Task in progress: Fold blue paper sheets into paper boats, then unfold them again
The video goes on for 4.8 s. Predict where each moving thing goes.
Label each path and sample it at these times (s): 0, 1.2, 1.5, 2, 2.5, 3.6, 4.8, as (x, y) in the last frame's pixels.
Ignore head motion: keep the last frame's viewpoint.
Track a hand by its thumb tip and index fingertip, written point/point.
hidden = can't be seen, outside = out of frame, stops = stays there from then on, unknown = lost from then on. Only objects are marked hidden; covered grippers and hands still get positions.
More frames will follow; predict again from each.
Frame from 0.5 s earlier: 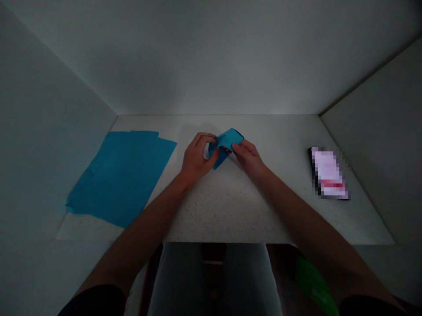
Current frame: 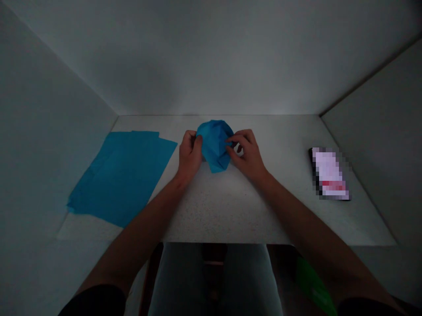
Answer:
creased blue origami paper: (215, 144) (225, 146) (228, 136) (231, 139) hidden (113, 169) (247, 165)
left hand: (200, 132)/(198, 142) (194, 128)/(192, 136) (185, 125)/(184, 131) (187, 126)/(186, 131) unknown
right hand: (227, 147)/(225, 142) (261, 127)/(260, 138) (278, 120)/(273, 130) (277, 116)/(279, 123) (268, 126)/(271, 126) (269, 128)/(267, 127) (280, 165)/(278, 162)

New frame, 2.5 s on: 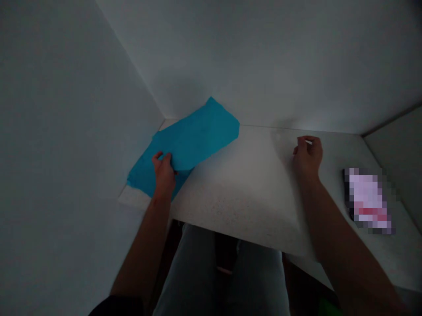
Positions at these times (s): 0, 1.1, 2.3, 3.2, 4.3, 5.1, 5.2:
creased blue origami paper: hidden (162, 159) (271, 169) (247, 166) (248, 160) (244, 159) (245, 159)
right hand: (298, 140)/(301, 140) (298, 142)/(296, 141) (305, 175)/(303, 173) (266, 162)/(262, 155) (281, 148)/(272, 143) (272, 150)/(274, 145) (274, 149)/(274, 145)

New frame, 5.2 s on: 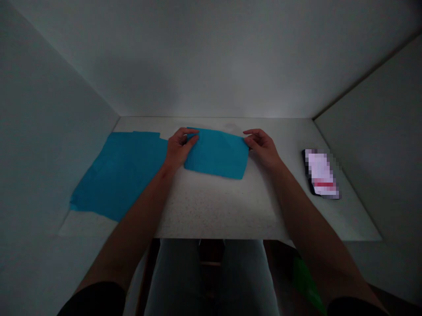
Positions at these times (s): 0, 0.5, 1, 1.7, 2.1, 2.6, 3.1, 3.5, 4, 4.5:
creased blue origami paper: (217, 153) (217, 153) (216, 150) (219, 152) (221, 158) (222, 157) (225, 173) (221, 176) (222, 175) (221, 171)
left hand: (199, 138)/(197, 134) (200, 136)/(196, 133) (194, 135)/(191, 136) (198, 149)/(200, 152) (208, 156)/(210, 148) (220, 173)/(219, 155) (211, 164)/(223, 167) (217, 171)/(217, 164) (218, 176)/(219, 174) (216, 188)/(219, 175)
right hand: (244, 139)/(244, 135) (242, 141)/(242, 132) (238, 149)/(234, 143) (238, 162)/(237, 157) (231, 160)/(231, 155) (226, 162)/(230, 145) (232, 154)/(228, 143) (230, 163)/(226, 161) (226, 188)/(229, 175) (231, 186)/(226, 178)

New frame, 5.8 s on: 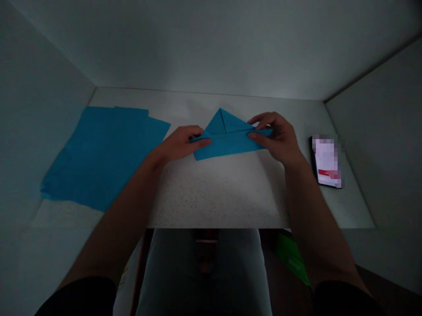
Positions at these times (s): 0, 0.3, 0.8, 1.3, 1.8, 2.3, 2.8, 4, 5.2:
creased blue origami paper: (228, 137) (229, 135) (225, 141) (227, 170) (223, 175) (227, 137) (224, 151) (214, 144) (218, 154)
left hand: (212, 143)/(200, 145) (209, 133)/(202, 128) (199, 122)/(188, 121) (214, 144)/(211, 139) (219, 148)/(217, 142) (208, 127)/(207, 131) (201, 144)/(206, 145) (222, 163)/(225, 154) (196, 156)/(197, 136)
right hand: (248, 136)/(254, 129) (247, 138)/(247, 127) (244, 149)/(244, 146) (239, 153)/(239, 148) (234, 164)/(230, 160) (242, 147)/(241, 134) (240, 166)/(236, 160) (235, 170)/(229, 164) (240, 157)/(240, 143)

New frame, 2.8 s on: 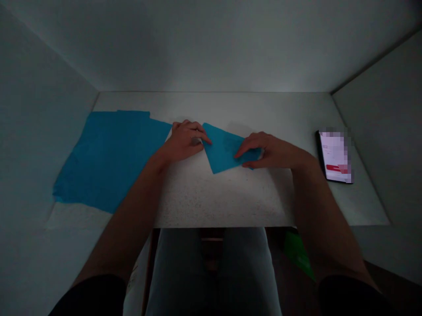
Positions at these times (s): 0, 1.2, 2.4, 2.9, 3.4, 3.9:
creased blue origami paper: (227, 149) (217, 143) (221, 153) (222, 157) (222, 146) (225, 141)
left hand: (203, 144)/(209, 144) (225, 161)/(229, 152) (199, 156)/(199, 135) (202, 146)/(196, 142) (195, 142)/(196, 136) (202, 141)/(201, 135)
right hand: (244, 164)/(240, 158) (239, 168)/(233, 162) (243, 155)/(243, 141) (246, 151)/(247, 146) (252, 136)/(251, 136) (251, 136)/(250, 132)

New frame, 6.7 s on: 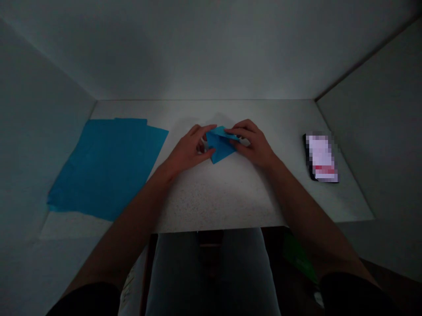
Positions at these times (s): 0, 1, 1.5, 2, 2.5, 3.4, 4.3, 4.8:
creased blue origami paper: (222, 142) (223, 150) (224, 151) (224, 151) (227, 143) (221, 154) (222, 152) (219, 147)
left hand: (212, 151)/(216, 129) (208, 148)/(215, 136) (213, 156)/(216, 147) (213, 156)/(216, 143) (218, 157)/(217, 134) (221, 154)/(225, 139) (224, 160)/(224, 143) (211, 147)/(219, 134)
right hand: (232, 142)/(224, 133) (234, 144)/(230, 135) (234, 145)/(240, 144) (236, 147)/(241, 145) (240, 133)/(237, 132) (225, 145)/(225, 136) (220, 155)/(216, 133) (224, 148)/(222, 126)

